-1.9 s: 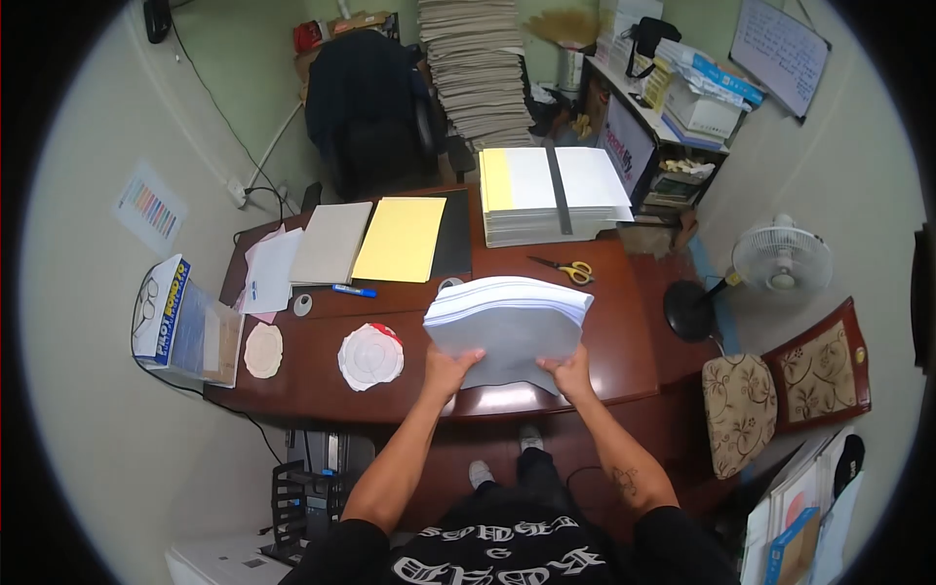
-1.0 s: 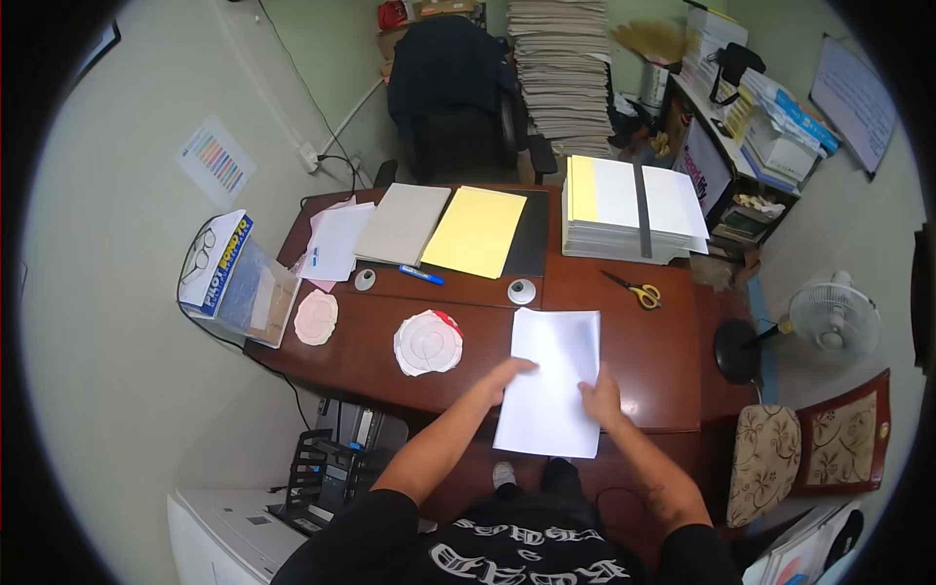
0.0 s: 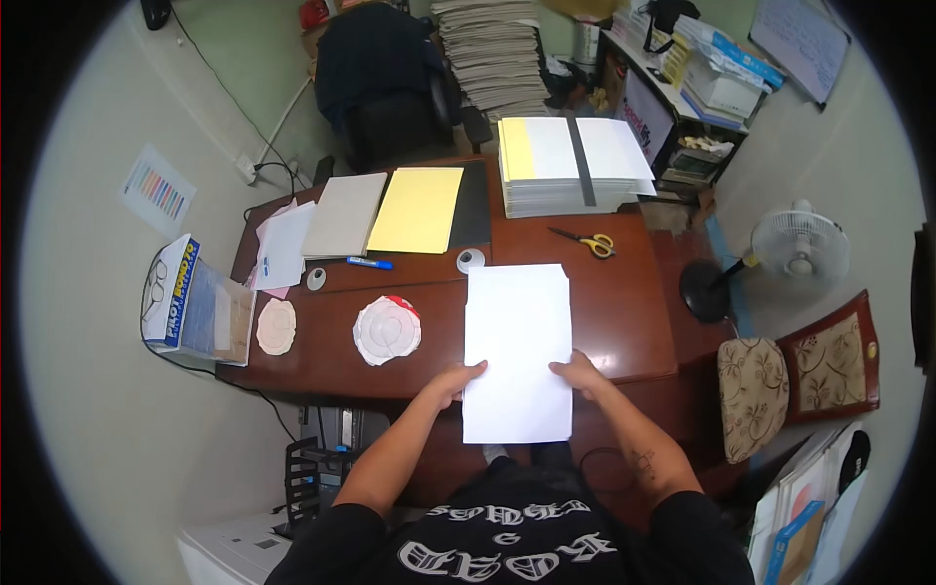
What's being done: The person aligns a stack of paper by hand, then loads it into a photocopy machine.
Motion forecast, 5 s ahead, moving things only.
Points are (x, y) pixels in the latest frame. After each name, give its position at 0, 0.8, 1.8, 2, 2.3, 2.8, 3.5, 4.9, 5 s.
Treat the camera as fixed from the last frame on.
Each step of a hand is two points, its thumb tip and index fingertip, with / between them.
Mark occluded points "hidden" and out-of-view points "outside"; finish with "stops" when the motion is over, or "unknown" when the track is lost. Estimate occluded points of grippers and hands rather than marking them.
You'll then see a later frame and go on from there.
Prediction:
stack of white paper: (516, 354) (531, 350) (536, 336) (530, 342) (535, 340) (519, 331) (527, 297) (517, 348) (517, 356)
left hand: (487, 364)/(485, 373) (507, 347)/(496, 340) (552, 355)/(527, 320) (502, 310)/(482, 307) (520, 334)/(521, 335) (479, 352)/(482, 346) (502, 321)/(486, 290) (442, 404)/(477, 428) (448, 396)/(487, 403)
right hand: (551, 364)/(560, 355) (554, 340)/(561, 334) (555, 337)/(562, 317) (555, 323)/(579, 320) (556, 338)/(551, 330) (563, 346)/(560, 337) (562, 307)/(575, 276) (551, 344)/(551, 343) (552, 361)/(554, 362)

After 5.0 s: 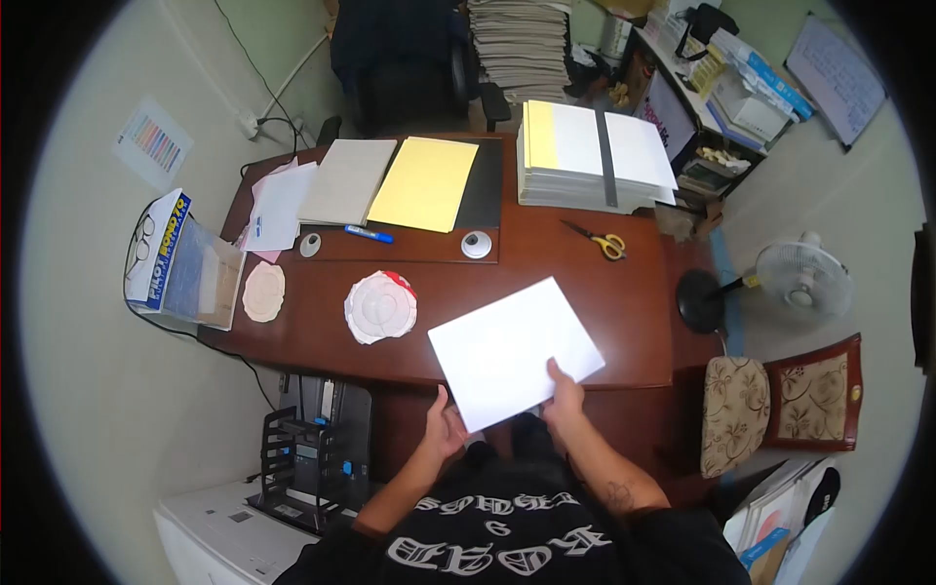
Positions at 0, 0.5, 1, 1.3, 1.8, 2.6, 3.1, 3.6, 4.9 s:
stack of white paper: (515, 351) (506, 363) (510, 320) (511, 325) (509, 319) (438, 342) outside outside outside
left hand: (440, 386)/(478, 395) (462, 380)/(459, 368) (464, 339)/(453, 319) (462, 345)/(453, 326) (454, 346)/(448, 329) (382, 389)/(382, 372) outside outside outside
right hand: (551, 361)/(551, 360) (549, 359)/(553, 356) (554, 337)/(564, 323) (557, 342)/(564, 328) (561, 339)/(562, 325) (514, 301)/(505, 296) outside/(426, 584) outside outside

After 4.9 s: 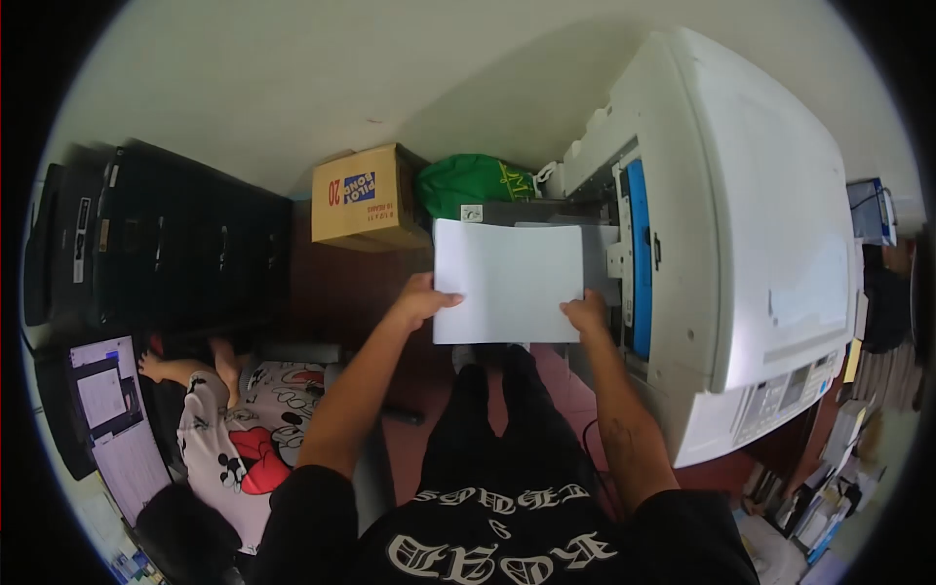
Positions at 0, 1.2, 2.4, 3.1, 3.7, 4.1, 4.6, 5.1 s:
stack of white paper: (507, 282) (543, 263) (566, 260) (558, 264) stops
left hand: (462, 299)/(458, 284) (512, 279)/(503, 269) (520, 239)/(527, 254) (621, 246)/(616, 261) (627, 232)/(627, 260) (630, 233)/(642, 251) (634, 229)/(635, 244) (639, 228)/(642, 243)
right hand: (565, 303)/(571, 295) (562, 306)/(593, 288) (559, 332)/(569, 325) (569, 417)/(576, 398) (740, 457)/(743, 452) (822, 384)/(834, 352) (822, 370)/(826, 344) (822, 364)/(825, 342)

